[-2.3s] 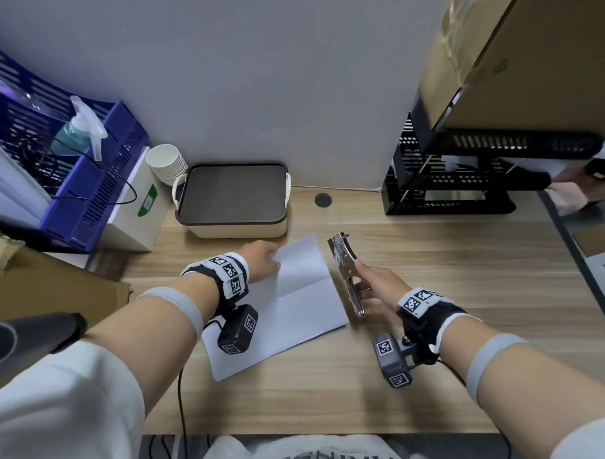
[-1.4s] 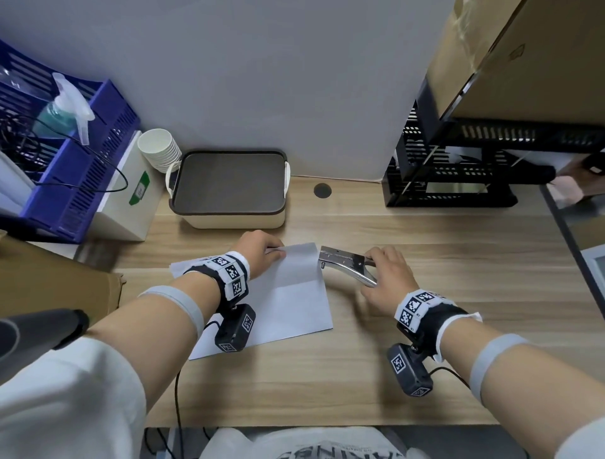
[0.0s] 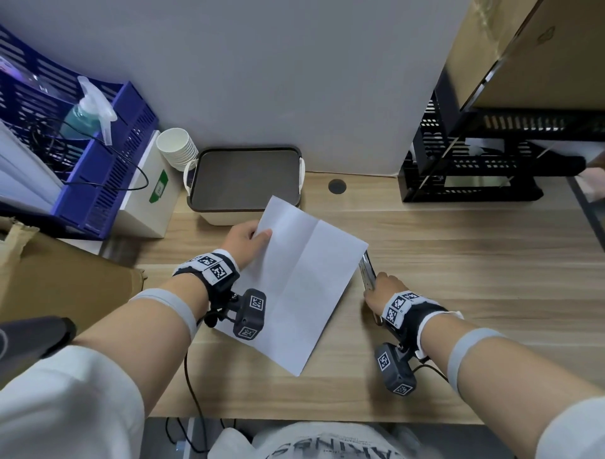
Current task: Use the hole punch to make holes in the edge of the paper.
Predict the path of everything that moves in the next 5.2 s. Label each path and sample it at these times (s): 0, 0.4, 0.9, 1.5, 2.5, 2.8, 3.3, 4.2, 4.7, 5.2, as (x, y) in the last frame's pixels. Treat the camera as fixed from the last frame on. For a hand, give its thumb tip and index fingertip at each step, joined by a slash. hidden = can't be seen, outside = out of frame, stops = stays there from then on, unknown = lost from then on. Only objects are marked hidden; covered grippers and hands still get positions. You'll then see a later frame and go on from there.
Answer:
white sheet of paper: (291, 284) (297, 276) (299, 289) (262, 304) (261, 300) (265, 297) (263, 294) (268, 298) (274, 312) (276, 316)
metal plier-style hole punch: (369, 279) (354, 289) (354, 289) (354, 289) (340, 249) (340, 245) (339, 243) (339, 239) (321, 230) (319, 230)
left hand: (268, 229)/(268, 238) (268, 224)/(272, 230) (269, 231)/(270, 242) (255, 245)/(255, 258) (279, 249)/(275, 257) (281, 244)/(280, 251) (283, 244)/(283, 250) (282, 245)/(283, 249) (294, 259)/(290, 268) (309, 253)/(307, 259)
right hand: (370, 291)/(380, 286) (354, 237)/(348, 232) (357, 231)/(350, 217) (348, 274)/(369, 270) (369, 269)/(365, 247) (372, 267)/(365, 239) (373, 265)/(364, 238) (365, 264)/(360, 244) (326, 254)/(327, 251) (327, 258)/(324, 252)

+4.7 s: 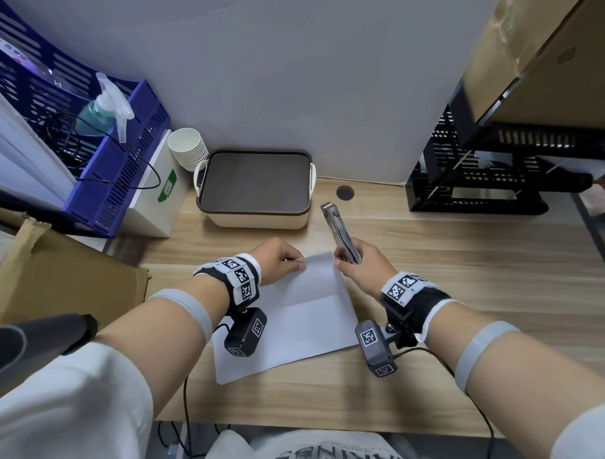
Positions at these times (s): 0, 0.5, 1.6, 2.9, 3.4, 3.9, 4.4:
white sheet of paper: (282, 317) (285, 322) (265, 303) (260, 294) stops
metal plier-style hole punch: (343, 238) (341, 238) (350, 256) (349, 262) (351, 263) stops
left hand: (303, 264)/(299, 274) (320, 259)/(317, 265) (305, 248)/(306, 250) (309, 250)/(310, 252) stops
right hand: (336, 260)/(337, 257) (337, 264)/(335, 259) (369, 278)/(364, 257) (368, 275)/(364, 256) (369, 273)/(366, 261) (368, 275)/(366, 262) (370, 276)/(368, 267)

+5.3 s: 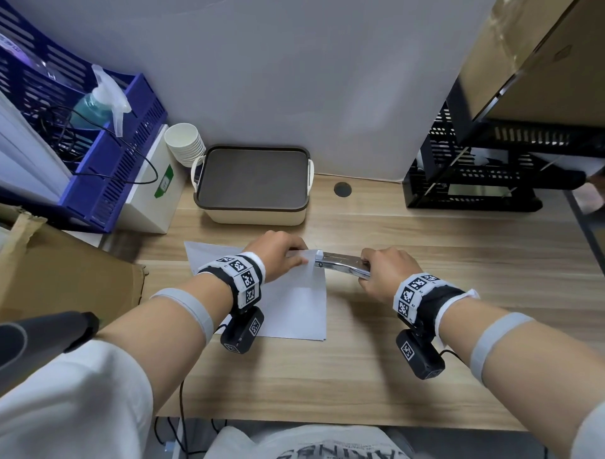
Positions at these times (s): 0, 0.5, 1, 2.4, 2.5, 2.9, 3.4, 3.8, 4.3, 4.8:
metal plier-style hole punch: (350, 265) (348, 264) (348, 269) (348, 270) (349, 270) (349, 270) (347, 278) stops
left hand: (306, 257)/(305, 256) (303, 253)/(302, 257) (302, 248)/(300, 253) (304, 247)/(302, 251) (305, 247)/(303, 251) (306, 247)/(305, 251) (301, 241)/(300, 245) (300, 242)/(299, 245) (300, 242)/(299, 247) (300, 245)/(299, 250)
right hand: (362, 275)/(364, 266) (360, 277)/(362, 262) (361, 280)/(362, 266) (362, 280)/(362, 271) (362, 280)/(363, 273) (363, 282)/(363, 276) (360, 288)/(359, 275) (361, 288)/(358, 277) (360, 290)/(361, 284) (358, 293)/(360, 283)

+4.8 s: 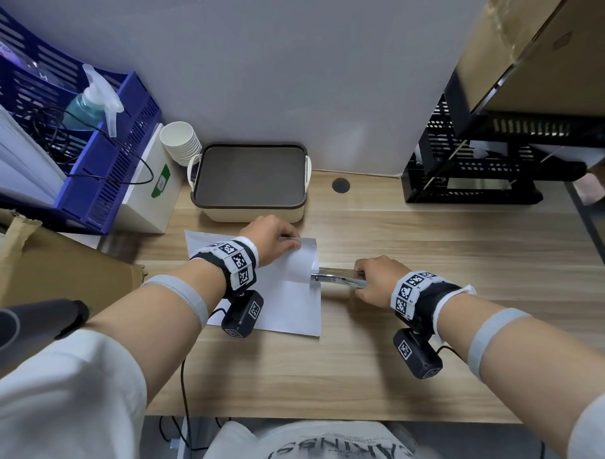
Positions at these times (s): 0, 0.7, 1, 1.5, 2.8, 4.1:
white sheet of paper: (256, 282) (253, 278) (255, 276) (252, 276) (252, 268) (253, 265)
metal plier-style hole punch: (345, 277) (347, 283) (347, 283) (346, 284) (347, 288) (350, 294)
left hand: (298, 243)/(298, 248) (295, 235)/(295, 240) (295, 233)/(295, 238) (294, 233)/(293, 237) (292, 224)/(290, 229) (291, 219)/(288, 226)
right hand: (357, 289)/(359, 280) (359, 294)/(361, 281) (359, 294)/(360, 281) (358, 294)/(360, 281) (361, 298)/(362, 286) (364, 302)/(366, 291)

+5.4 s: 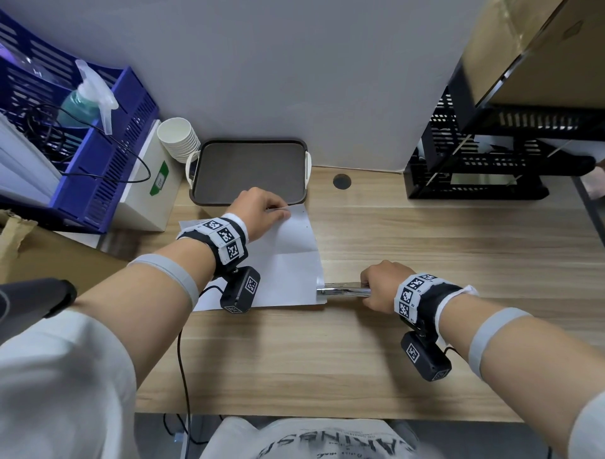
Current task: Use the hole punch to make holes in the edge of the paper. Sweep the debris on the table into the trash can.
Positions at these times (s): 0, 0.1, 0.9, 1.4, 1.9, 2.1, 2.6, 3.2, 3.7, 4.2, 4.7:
white sheet of paper: (252, 259) (251, 262) (245, 295) (213, 318) (201, 313) (198, 307) (202, 310) (194, 307) (191, 296) stops
metal plier-style hole punch: (351, 291) (351, 290) (365, 256) (350, 247) (306, 257) (279, 259) (257, 256) stops
left hand: (288, 211)/(287, 217) (287, 212)/(286, 218) (231, 225)/(232, 236) (184, 253)/(182, 266) (164, 255)/(164, 261) (155, 251)/(160, 256) (169, 258)/(168, 246) (186, 267)/(188, 258) (306, 259)/(300, 231) (350, 301)/(334, 267) (358, 292)/(357, 258)
right hand: (367, 299)/(372, 293) (367, 298)/(371, 292) (364, 269)/(371, 283) (348, 260)/(355, 267) (300, 263)/(307, 273) (275, 263)/(284, 274) (255, 260)/(260, 268) (267, 278)/(267, 260) (339, 282)/(341, 274) (359, 294)/(365, 273) (385, 297)/(393, 275)

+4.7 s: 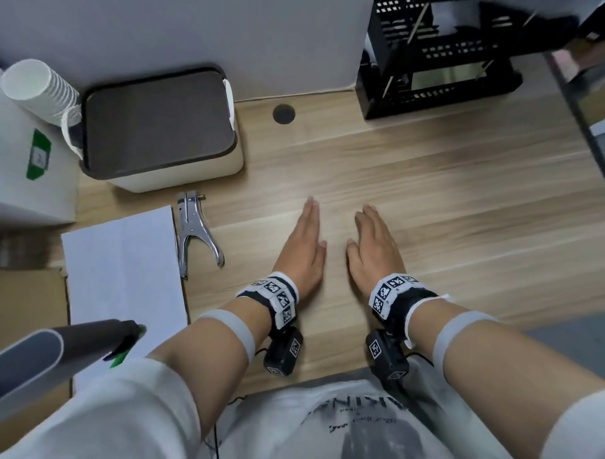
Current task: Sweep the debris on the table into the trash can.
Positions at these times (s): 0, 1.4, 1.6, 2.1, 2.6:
left hand: (323, 242)/(315, 204) (448, 258)/(435, 220) (503, 273)/(491, 234) (595, 275)/(581, 236) outside
right hand: (353, 241)/(359, 214) (488, 274)/(519, 252) (542, 308)/(567, 293) (600, 343)/outside (570, 326)/(574, 321)

